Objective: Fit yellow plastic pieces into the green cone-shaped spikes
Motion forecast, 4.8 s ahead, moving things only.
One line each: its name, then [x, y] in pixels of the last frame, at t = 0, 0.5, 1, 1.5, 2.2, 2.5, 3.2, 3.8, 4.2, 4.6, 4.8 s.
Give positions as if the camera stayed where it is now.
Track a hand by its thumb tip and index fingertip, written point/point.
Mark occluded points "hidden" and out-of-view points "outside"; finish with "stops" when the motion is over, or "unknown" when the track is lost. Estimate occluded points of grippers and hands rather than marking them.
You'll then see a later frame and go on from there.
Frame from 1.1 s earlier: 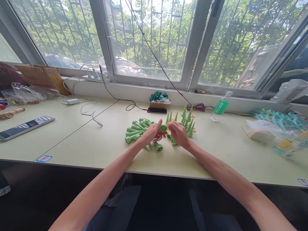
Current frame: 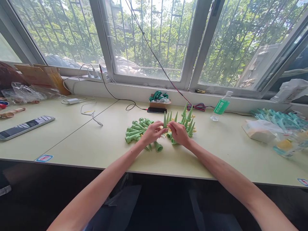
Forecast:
left hand: [169, 130]/[163, 132] [168, 128]/[167, 127] [164, 121]/[163, 127] [166, 123]/[167, 134] [169, 130]/[162, 131] [169, 130]/[163, 130] [168, 130]/[166, 128] [164, 122]/[163, 130] [165, 122]/[165, 133] [167, 127]/[164, 133] [169, 129]/[164, 132]

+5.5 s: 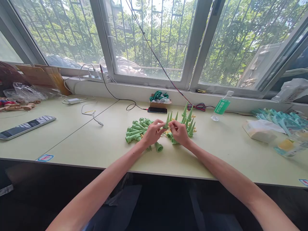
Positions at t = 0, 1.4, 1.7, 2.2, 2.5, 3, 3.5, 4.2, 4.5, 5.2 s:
left hand: [167, 129]/[169, 127] [168, 128]/[161, 135] [168, 129]/[159, 134] [168, 129]/[160, 133] [168, 130]/[160, 134] [168, 128]/[165, 132] [169, 129]/[162, 135] [168, 129]/[162, 133] [167, 127]/[164, 130] [167, 125]/[163, 132]
right hand: [169, 123]/[170, 128] [168, 126]/[170, 131] [168, 126]/[170, 131] [168, 124]/[170, 130] [168, 126]/[170, 131] [168, 124]/[170, 130] [168, 126]/[170, 131] [167, 125]/[170, 131] [165, 126]/[168, 131] [162, 131]/[168, 133]

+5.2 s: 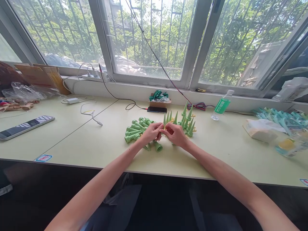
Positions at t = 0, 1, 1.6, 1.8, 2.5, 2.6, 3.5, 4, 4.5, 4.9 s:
green cone spike: [165, 121] [165, 121] [164, 120] [162, 120] [165, 125] [163, 124] [163, 128] stops
right hand: [161, 131]/[168, 133] [161, 130]/[167, 133] [164, 127]/[168, 132] [166, 125]/[168, 130] [173, 122]/[172, 124] [173, 124]/[171, 125] [176, 127]/[171, 126] [176, 127]/[169, 126] [175, 128]/[170, 129] [176, 128]/[171, 129]

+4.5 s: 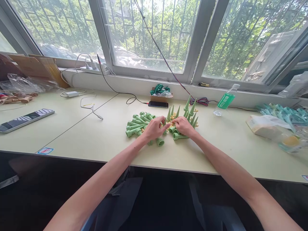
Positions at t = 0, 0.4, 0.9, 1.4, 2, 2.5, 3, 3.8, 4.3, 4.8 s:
green cone spike: [164, 123] [164, 122] [164, 121] [162, 119] [157, 117] stops
small yellow plastic piece: hidden hidden [173, 120] [171, 119] [167, 119] [165, 119] stops
left hand: [170, 125]/[165, 125] [169, 122]/[165, 125] [168, 124]/[166, 126] [166, 122]/[165, 123] [162, 115]/[162, 115] [162, 115]/[162, 114] [164, 114]/[163, 116] stops
right hand: [177, 123]/[171, 124] [177, 123]/[172, 124] [176, 121]/[172, 123] [174, 120]/[171, 121] [170, 120]/[167, 120] [168, 121]/[165, 122] [170, 120]/[166, 120] [168, 121]/[164, 121] stops

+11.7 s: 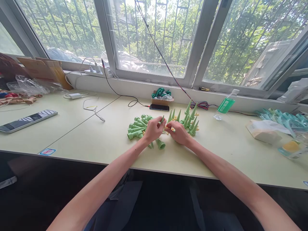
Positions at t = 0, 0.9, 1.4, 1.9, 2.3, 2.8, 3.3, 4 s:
green cone spike: [162, 121] [163, 121] [165, 123] [167, 122] [169, 119] [177, 118] [182, 114] [172, 112]
left hand: [167, 122]/[165, 125] [167, 121]/[163, 127] [167, 121]/[167, 125] [168, 124]/[172, 120] [166, 121]/[169, 120] [168, 124]/[164, 131] [170, 129]/[165, 136] [171, 130]/[164, 136]
right hand: [165, 129]/[167, 129] [166, 128]/[168, 131] [166, 127]/[166, 125] [166, 127]/[164, 127] [167, 126]/[169, 128] [173, 120]/[174, 123] [179, 113]/[180, 116] [171, 107]/[174, 111]

